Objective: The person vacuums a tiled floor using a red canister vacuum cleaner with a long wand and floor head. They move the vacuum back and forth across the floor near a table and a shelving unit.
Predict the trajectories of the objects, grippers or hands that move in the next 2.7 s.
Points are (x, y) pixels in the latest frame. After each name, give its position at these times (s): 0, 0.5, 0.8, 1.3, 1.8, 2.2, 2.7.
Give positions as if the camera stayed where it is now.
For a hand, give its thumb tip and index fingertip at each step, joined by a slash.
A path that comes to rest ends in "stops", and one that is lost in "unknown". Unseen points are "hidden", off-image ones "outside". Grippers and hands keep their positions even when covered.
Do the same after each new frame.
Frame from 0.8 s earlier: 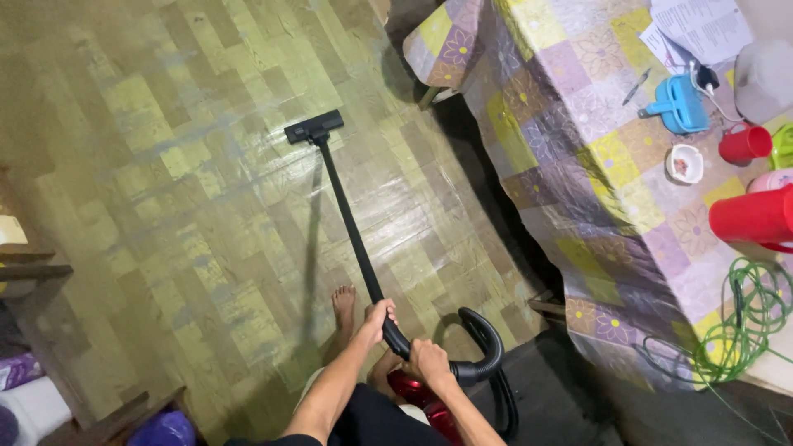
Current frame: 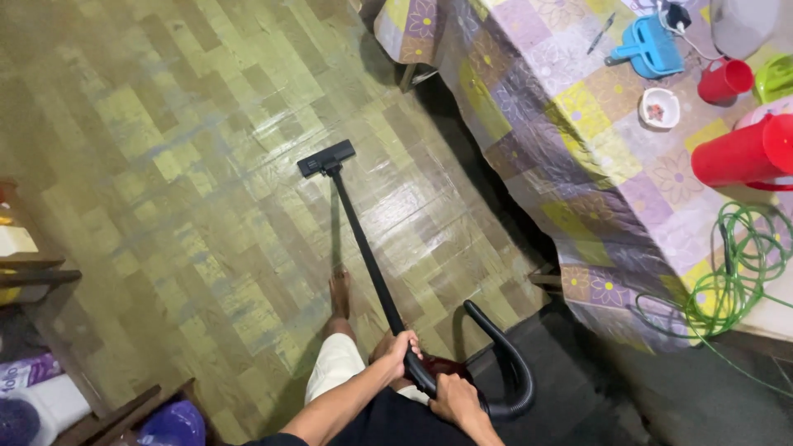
black vacuum wand with floor head and hose: (369, 260) (323, 187) (302, 147) (329, 181) (390, 253) (379, 248) (326, 173)
left hand: (416, 336)/(412, 339) (359, 253)/(356, 254) (335, 209)/(333, 209) (373, 248)/(368, 251) (439, 321)/(432, 323) (423, 318)/(415, 320) (363, 240)/(359, 240)
right hand: (430, 401)/(442, 387) (364, 303)/(377, 293) (334, 253)/(349, 250) (375, 295)/(392, 291) (451, 381)/(469, 368) (437, 377)/(447, 364) (374, 289)/(382, 283)

